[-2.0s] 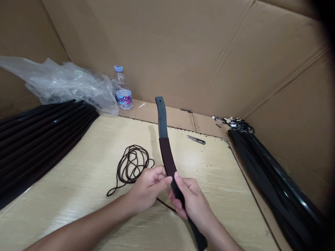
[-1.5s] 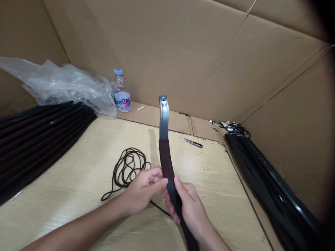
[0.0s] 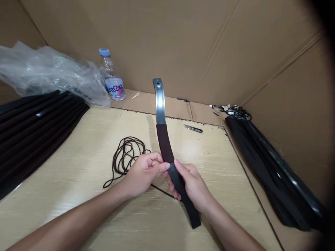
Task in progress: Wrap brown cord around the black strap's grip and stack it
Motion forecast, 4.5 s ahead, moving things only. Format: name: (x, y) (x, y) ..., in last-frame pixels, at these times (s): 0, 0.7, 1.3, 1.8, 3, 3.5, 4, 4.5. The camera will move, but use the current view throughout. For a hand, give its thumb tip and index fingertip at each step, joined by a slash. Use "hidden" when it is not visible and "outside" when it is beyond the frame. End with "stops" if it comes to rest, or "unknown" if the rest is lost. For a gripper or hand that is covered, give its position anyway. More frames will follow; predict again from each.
curved black strap: (166, 153) (167, 154) (167, 157) (169, 159) (158, 153) (164, 156) (168, 148) (165, 143)
dark brown cord: (128, 157) (127, 157) (128, 157) (129, 159) (125, 151) (123, 151) (119, 157) (119, 159)
left hand: (173, 165)/(166, 171) (170, 161)/(160, 168) (174, 168)/(169, 171) (171, 165)/(163, 174) (163, 161)/(156, 160) (161, 154)/(151, 159) (165, 142)/(155, 146) (165, 141)/(159, 142)
right hand: (175, 158)/(165, 176) (174, 161)/(168, 177) (167, 173)/(175, 171) (175, 160)/(173, 175) (168, 171)/(161, 162) (172, 158)/(170, 160) (174, 146)/(171, 149) (168, 151)/(164, 140)

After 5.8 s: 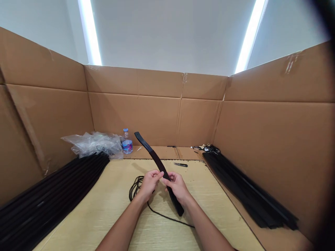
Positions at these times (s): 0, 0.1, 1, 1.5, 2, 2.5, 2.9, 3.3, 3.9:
curved black strap: (164, 172) (164, 172) (166, 177) (168, 179) (165, 172) (163, 174) (164, 171) (163, 174) (159, 172)
right hand: (161, 180)/(164, 177) (161, 180)/(166, 176) (168, 175)/(167, 181) (168, 176)/(168, 182) (168, 173)/(169, 178) (162, 187)/(164, 182) (161, 186)/(168, 182) (163, 180)/(168, 179) (159, 187)/(160, 176)

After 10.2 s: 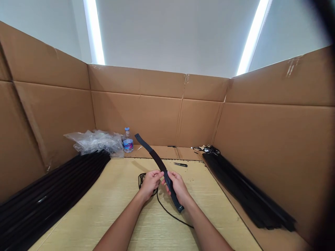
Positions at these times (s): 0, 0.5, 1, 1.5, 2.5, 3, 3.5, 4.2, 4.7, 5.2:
dark brown cord: (142, 181) (141, 181) (141, 181) (142, 181) (155, 191) (155, 190) stops
right hand: (168, 170)/(166, 177) (166, 171)/(166, 178) (163, 179)/(167, 179) (167, 171)/(169, 178) (163, 175)/(166, 176) (162, 177)/(162, 180) (162, 183)/(168, 176) (162, 179)/(165, 176) (168, 170)/(168, 178) (161, 181)/(167, 178)

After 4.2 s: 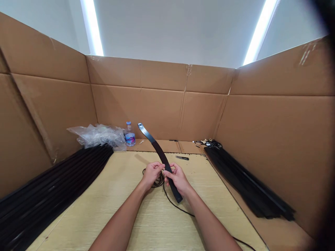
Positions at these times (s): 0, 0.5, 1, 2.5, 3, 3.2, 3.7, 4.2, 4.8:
right hand: (164, 171)/(167, 169) (170, 163)/(170, 170) (163, 173)/(168, 170) (170, 163)/(170, 171) (162, 173)/(165, 170) (165, 168)/(169, 170) (167, 166)/(169, 169) (163, 171)/(164, 169) (170, 163)/(169, 171)

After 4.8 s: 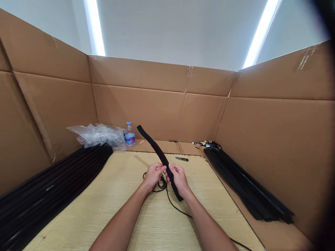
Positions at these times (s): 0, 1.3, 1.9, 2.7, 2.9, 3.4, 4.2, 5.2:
right hand: (169, 164)/(169, 171) (169, 164)/(169, 172) (166, 168)/(170, 170) (165, 172)/(169, 170) (169, 164)/(170, 170) (169, 165)/(171, 169) (170, 165)/(171, 168) (163, 179)/(165, 170)

